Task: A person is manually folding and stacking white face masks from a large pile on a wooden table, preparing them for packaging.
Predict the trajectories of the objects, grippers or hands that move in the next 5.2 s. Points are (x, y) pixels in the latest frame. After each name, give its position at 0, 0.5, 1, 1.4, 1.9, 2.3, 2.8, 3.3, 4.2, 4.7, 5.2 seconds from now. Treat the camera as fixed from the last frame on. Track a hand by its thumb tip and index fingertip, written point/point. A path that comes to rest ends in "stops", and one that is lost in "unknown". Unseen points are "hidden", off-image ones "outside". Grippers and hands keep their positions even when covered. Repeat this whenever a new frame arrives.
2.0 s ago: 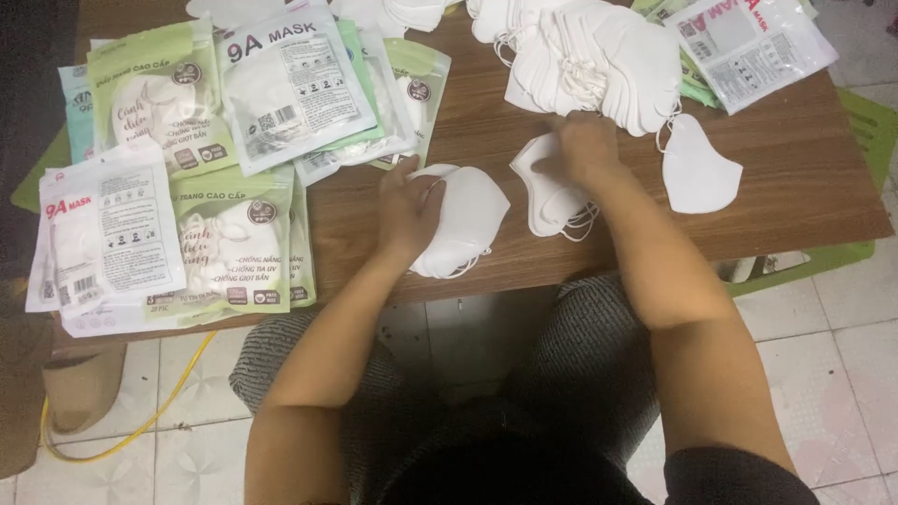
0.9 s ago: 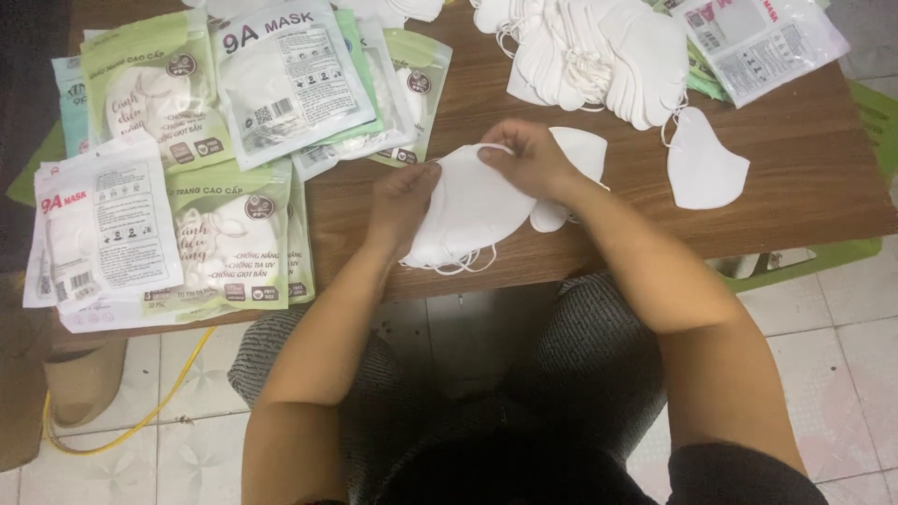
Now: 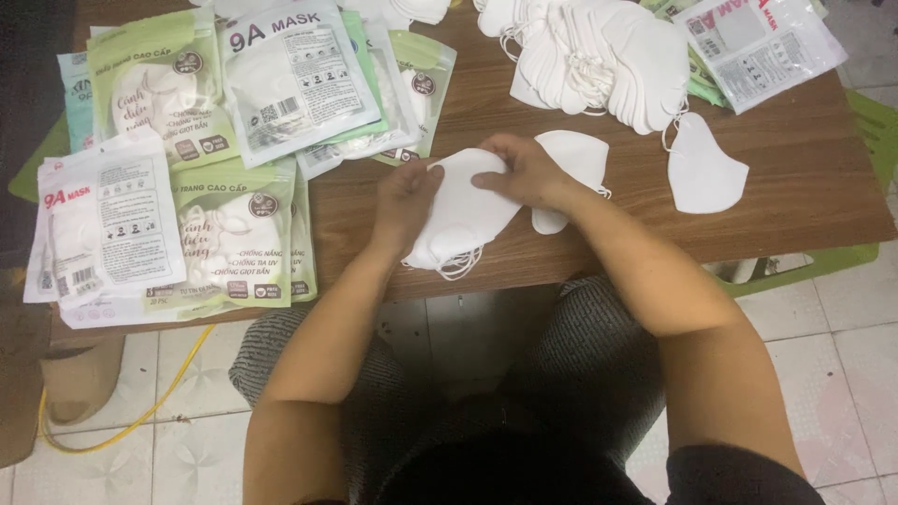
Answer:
white face mask: (572, 168) (572, 168) (557, 180) (550, 183) (522, 173) (476, 214) (454, 215) (456, 209) (437, 198) hidden hidden
white face mask: hidden hidden hidden hidden hidden (566, 179) (566, 179) (556, 178) (506, 175) (469, 200) (460, 196)
right hand: (479, 181)/(476, 162) (543, 157)/(546, 115) (547, 162)/(557, 126) (560, 153)/(558, 133) (551, 135)/(552, 126) (495, 172)/(491, 164) (516, 160)/(519, 145) (548, 164)/(555, 123) (526, 130)/(525, 116) (486, 165)/(483, 164) (492, 156)/(487, 152)

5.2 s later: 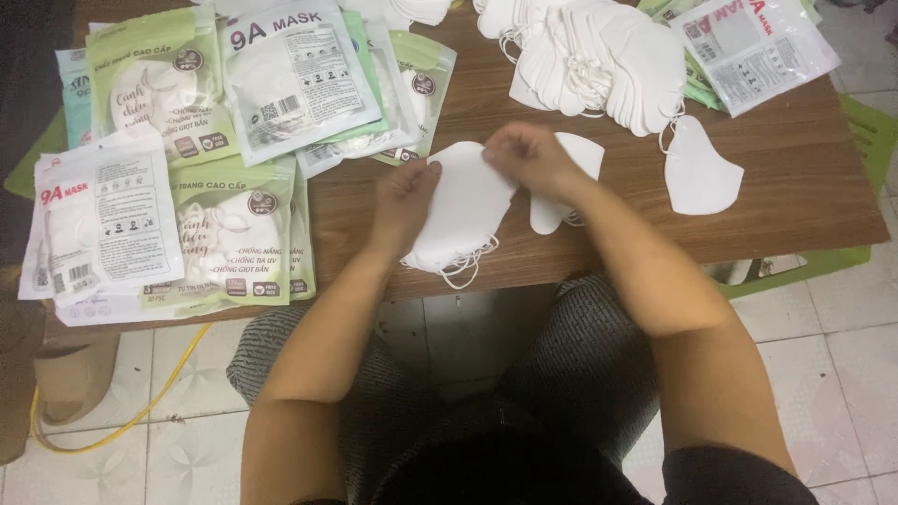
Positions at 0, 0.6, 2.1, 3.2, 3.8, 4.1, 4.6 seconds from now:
white face mask: (570, 174) (554, 179) (468, 196) (462, 207) (460, 207) (458, 209) (447, 206)
white face mask: hidden hidden (558, 182) (558, 182) (550, 191) (542, 178) (515, 179)
right hand: (491, 159)/(486, 155) (552, 171)/(553, 135) (489, 160)/(485, 161) (538, 174)/(552, 139) (544, 176)/(555, 154) (555, 145)/(557, 134) (535, 136)/(528, 127)

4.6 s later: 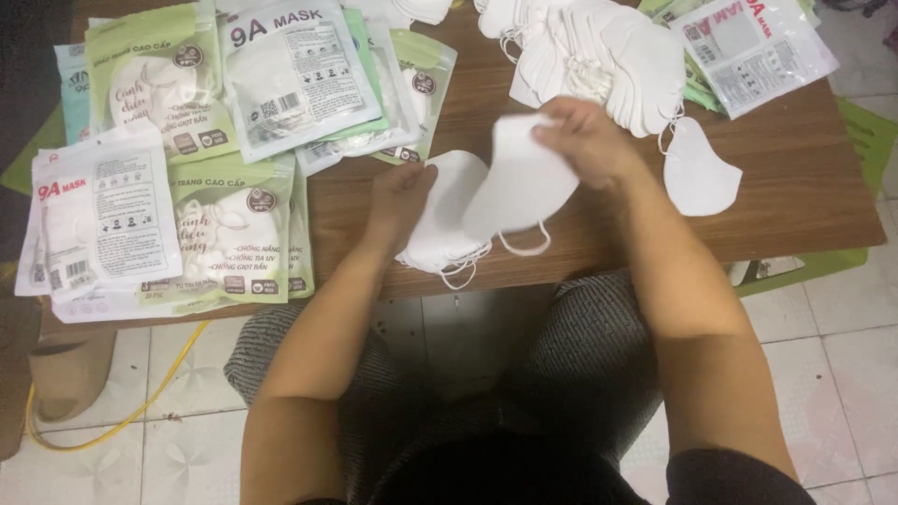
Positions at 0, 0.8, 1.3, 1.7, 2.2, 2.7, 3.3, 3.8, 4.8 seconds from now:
stack of white face masks: (443, 220) (452, 228) (454, 218) (455, 219) (455, 220) (452, 229) (456, 228) (480, 217) (576, 171)
white face mask: (521, 175) (470, 205) (464, 204) (465, 205) (461, 212) hidden hidden hidden (582, 164)
white face mask: hidden (550, 146) (532, 159) (533, 161) (539, 127) (462, 205) (425, 152) (413, 160) (453, 193)
left hand: (431, 175)/(429, 167) (437, 171)/(437, 171) (436, 171)/(438, 172) (437, 171)/(437, 172) (431, 189)/(425, 147) (435, 167)/(439, 170) (373, 134)/(382, 130) (357, 131)/(364, 125) (416, 167)/(419, 165)
right hand: (538, 132)/(531, 123) (472, 166)/(471, 164) (537, 153)/(553, 122) (541, 157)/(557, 137) (564, 123)/(572, 83) (470, 185)/(470, 150) (474, 186)/(466, 170) (447, 249)/(441, 228) (558, 157)/(577, 110)

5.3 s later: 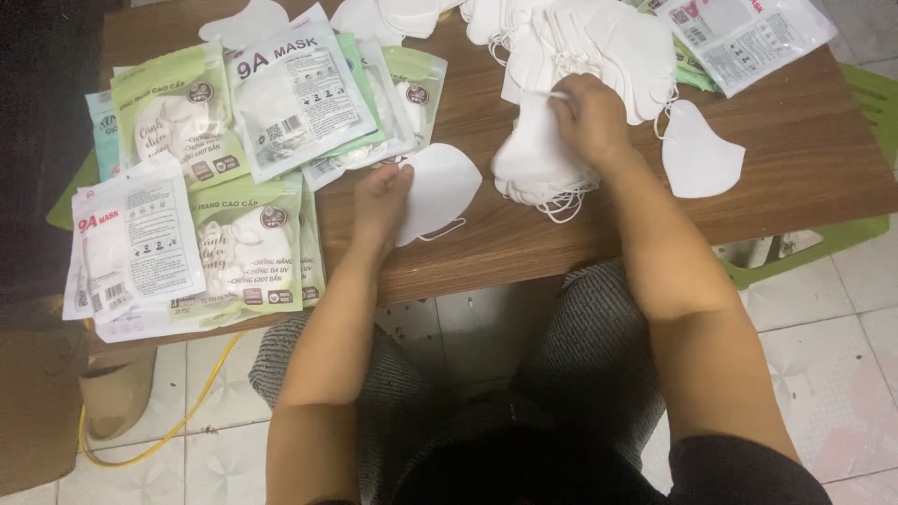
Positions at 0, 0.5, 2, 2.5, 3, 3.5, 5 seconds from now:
white face mask: hidden (560, 147) (560, 147) (560, 147) (552, 157) (550, 159) (464, 204)
white face mask: (542, 144) (495, 205) (451, 200) (449, 200) (450, 201) (448, 202) hidden
left hand: (406, 173)/(414, 169) (410, 170)/(415, 169) (428, 182)/(432, 178) (425, 181)/(430, 176) (426, 183)/(430, 179) (425, 183)/(429, 178) (436, 185)/(441, 177)
right hand: (560, 103)/(559, 95) (493, 164)/(488, 157) (543, 149)/(565, 106) (541, 149)/(568, 108) (539, 154)/(566, 109) (550, 126)/(550, 111) (465, 182)/(463, 173)

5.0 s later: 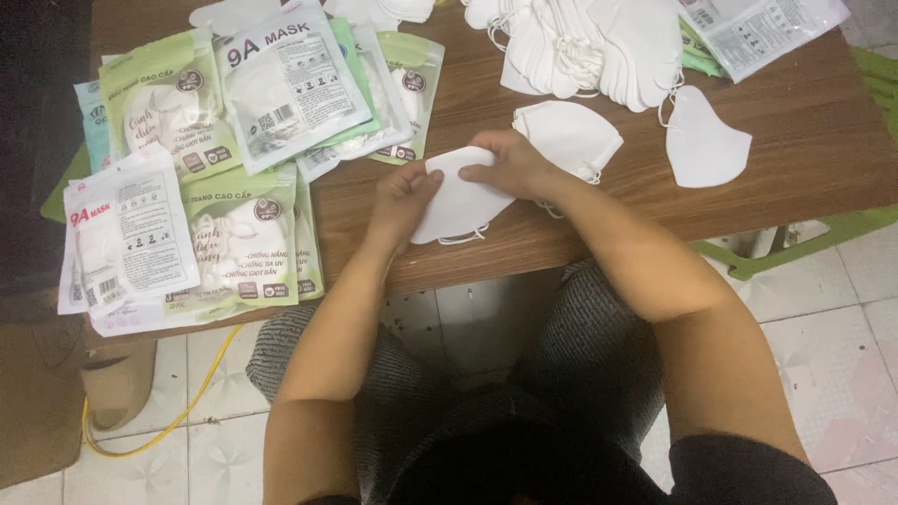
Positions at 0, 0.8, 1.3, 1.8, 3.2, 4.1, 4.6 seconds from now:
white face mask: (568, 137) (568, 137) (550, 147) (507, 153) (443, 191) (462, 223) (468, 229)
white face mask: (462, 195) (455, 193) (453, 193) (439, 195) hidden hidden hidden
left hand: (435, 175)/(441, 168) (429, 182)/(434, 171) (427, 181)/(434, 172) (417, 176)/(426, 169) (419, 171)/(423, 165) (417, 203)/(416, 200) (426, 206)/(427, 210)
right hand: (465, 173)/(463, 163) (537, 147)/(562, 96) (558, 114)/(558, 105) (525, 110)/(519, 105) (531, 160)/(549, 101) (534, 152)/(550, 103) (541, 157)/(565, 102)

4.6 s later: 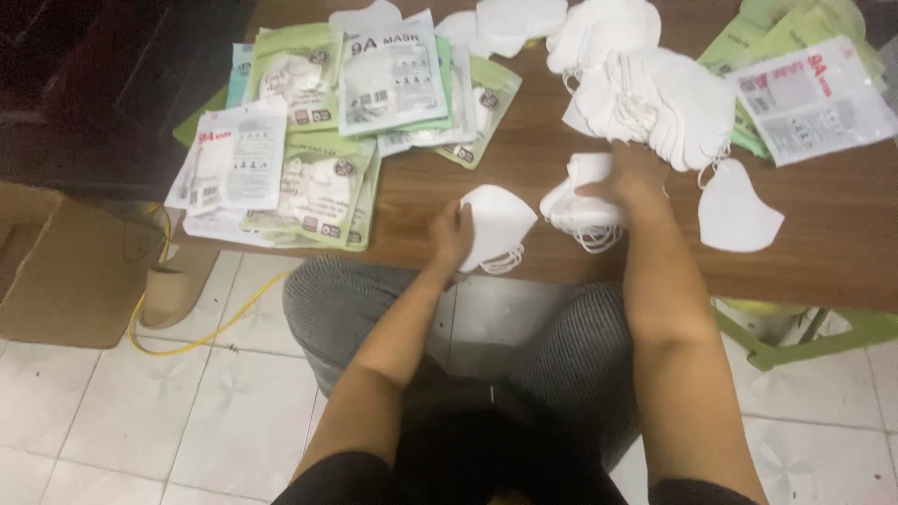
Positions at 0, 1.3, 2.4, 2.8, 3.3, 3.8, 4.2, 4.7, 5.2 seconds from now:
white face mask: hidden hidden (574, 139) (574, 139) (574, 139) (569, 146) (570, 147) (559, 139) (508, 159)
white face mask: (588, 191) (588, 191) (508, 213) (505, 215) (494, 218) (491, 218) (491, 220) (488, 218) hidden
left hand: (467, 205)/(467, 210) (463, 205)/(468, 208) (479, 198)/(484, 199) (479, 198)/(485, 201) (469, 196)/(473, 202) stops
right hand: (579, 188)/(613, 148) (577, 196)/(603, 158) (524, 186)/(525, 183) (521, 189)/(520, 186) (591, 203)/(609, 187) (614, 178)/(609, 173) (594, 194)/(603, 178) (597, 186)/(603, 176) (523, 202)/(528, 187)

